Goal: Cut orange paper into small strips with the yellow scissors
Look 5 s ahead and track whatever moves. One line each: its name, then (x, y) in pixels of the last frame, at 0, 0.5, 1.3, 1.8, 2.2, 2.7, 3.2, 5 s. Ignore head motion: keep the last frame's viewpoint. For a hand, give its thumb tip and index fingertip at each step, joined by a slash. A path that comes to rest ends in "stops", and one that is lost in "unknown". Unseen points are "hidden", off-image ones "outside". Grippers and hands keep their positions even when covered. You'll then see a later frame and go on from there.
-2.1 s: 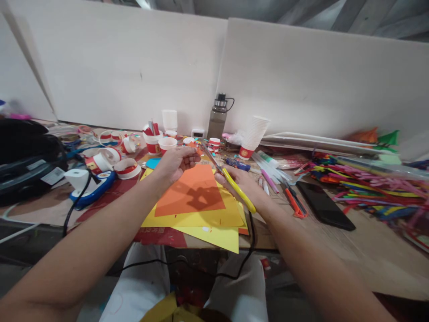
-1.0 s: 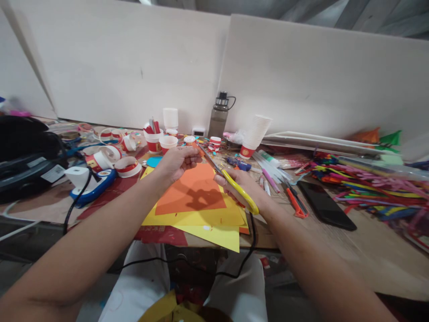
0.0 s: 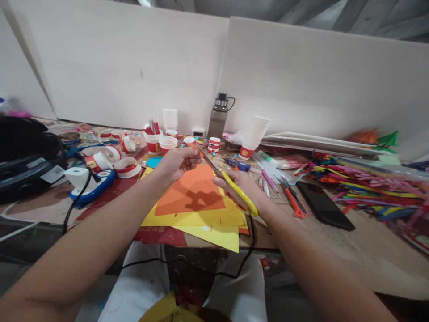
yellow-handled scissors: (226, 178) (225, 178) (225, 178) (235, 165) (227, 149) (228, 154) (225, 160) hidden
small orange paper piece: (200, 153) (201, 154) (202, 156) (205, 154) (203, 152) (206, 153) (203, 153) (194, 146)
left hand: (198, 152)/(197, 153) (199, 154)/(198, 154) (201, 156)/(199, 156) (204, 152)/(201, 154) (206, 154)/(203, 157) (207, 153)/(206, 156) (203, 150)/(199, 153) (197, 148)/(193, 150)
right hand: (213, 180)/(223, 187) (211, 180)/(222, 188) (210, 180)/(222, 188) (218, 166)/(221, 162) (209, 154)/(216, 145) (210, 156)/(219, 151) (209, 165)/(214, 155) unknown

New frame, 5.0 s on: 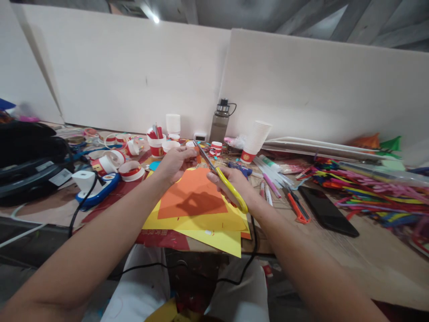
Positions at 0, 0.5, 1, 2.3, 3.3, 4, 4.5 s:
yellow-handled scissors: hidden (223, 177) (234, 164) (221, 172) stops
small orange paper piece: (197, 150) (198, 151) (207, 166) (211, 176) (200, 148) stops
left hand: (199, 152)/(195, 154) (200, 152)/(196, 154) (206, 168)/(205, 169) (210, 182)/(211, 183) (200, 150)/(198, 149) stops

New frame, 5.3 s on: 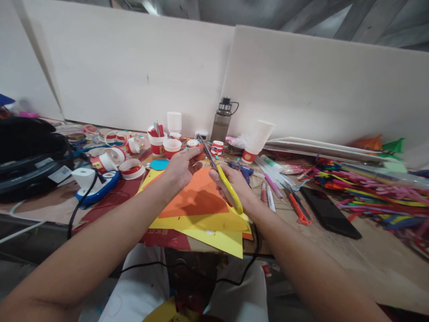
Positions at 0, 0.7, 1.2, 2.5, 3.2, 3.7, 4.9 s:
yellow-handled scissors: (222, 174) (224, 184) (222, 193) (217, 189) stops
small orange paper piece: (201, 148) (199, 153) (205, 163) hidden hidden hidden hidden
long orange paper strip: hidden hidden (155, 167) (155, 167) (155, 167) hidden (154, 185)
left hand: (202, 149)/(201, 147) (202, 149)/(199, 152) (212, 164)/(210, 168) (152, 126)/(148, 126) (172, 138)/(169, 137) (173, 170)/(171, 167) (177, 167)/(176, 169)
right hand: (208, 172)/(213, 178) (211, 180)/(215, 183) (221, 184)/(218, 182) (174, 137)/(175, 139) (183, 168)/(182, 166) (182, 169)/(184, 164) (183, 165)/(181, 162)

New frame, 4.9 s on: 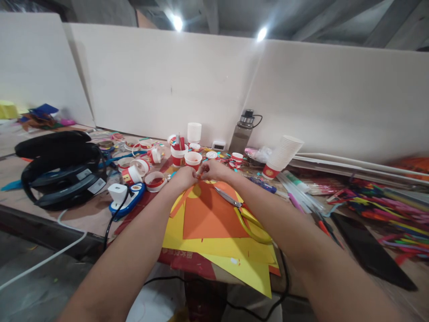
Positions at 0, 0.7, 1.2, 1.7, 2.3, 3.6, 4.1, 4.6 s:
short red and white paper cup: (193, 160) (193, 162) (206, 161) (206, 164) (206, 163) (200, 155) (201, 159) (202, 162)
long orange paper strip: (178, 205) (186, 198) (193, 192) (206, 196) (209, 193) (211, 181) hidden hidden
right hand: (203, 179)/(200, 176) (195, 160)/(197, 164) (212, 164)/(214, 157) (215, 161)/(218, 159) (209, 164)/(207, 159) (216, 162)/(209, 153) (220, 160)/(214, 161) (212, 162)/(208, 160)

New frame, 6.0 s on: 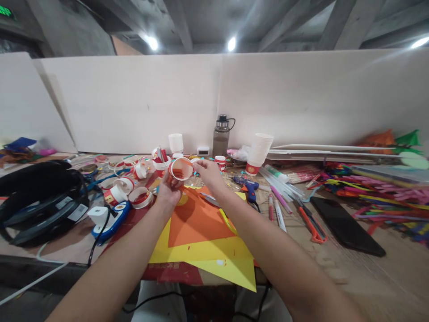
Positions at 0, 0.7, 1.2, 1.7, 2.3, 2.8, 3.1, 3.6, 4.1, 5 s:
short red and white paper cup: (180, 170) (179, 168) (177, 166) (185, 170) (186, 171) (186, 171) (185, 170) (183, 169) (190, 164) (180, 172)
long orange paper strip: (192, 191) hidden hidden hidden hidden hidden hidden (194, 191) (181, 199) (179, 189)
left hand: (170, 167)/(169, 174) (169, 166)/(171, 173) (169, 164)/(171, 168) (174, 165)/(178, 173) (175, 166)/(180, 176) (177, 167)/(179, 176) (175, 167)/(177, 176) (171, 165)/(171, 176) (171, 169)/(173, 171) (175, 167)/(179, 164)
right hand: (193, 164)/(192, 169) (185, 170)/(185, 174) (189, 162)/(186, 161) (191, 172)/(189, 171) (194, 172)/(192, 172) (193, 169)/(189, 170) (192, 169)/(190, 169) (195, 161)/(196, 162) (197, 165)/(197, 166) (191, 160)/(190, 161)

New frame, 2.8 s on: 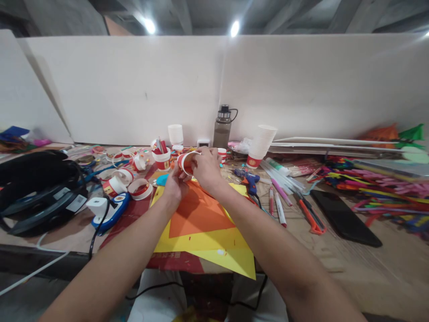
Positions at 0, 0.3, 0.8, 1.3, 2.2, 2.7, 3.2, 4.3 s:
short red and white paper cup: (187, 163) (186, 162) (184, 160) (192, 155) (181, 163) stops
long orange paper strip: hidden hidden (195, 183) (182, 190) (180, 181) (189, 186) (196, 186) (196, 190)
left hand: (178, 159)/(180, 167) (176, 158)/(178, 168) (171, 157)/(172, 168) (171, 161)/(173, 163) (176, 159)/(180, 156) (201, 164)/(202, 170) (202, 165)/(203, 169) (205, 168)/(207, 177)
right hand: (194, 161)/(190, 161) (194, 161)/(192, 161) (197, 152)/(198, 153) (199, 156)/(198, 158) (192, 151)/(191, 153) (205, 172)/(209, 176) (204, 170)/(202, 169) (208, 166)/(211, 166)

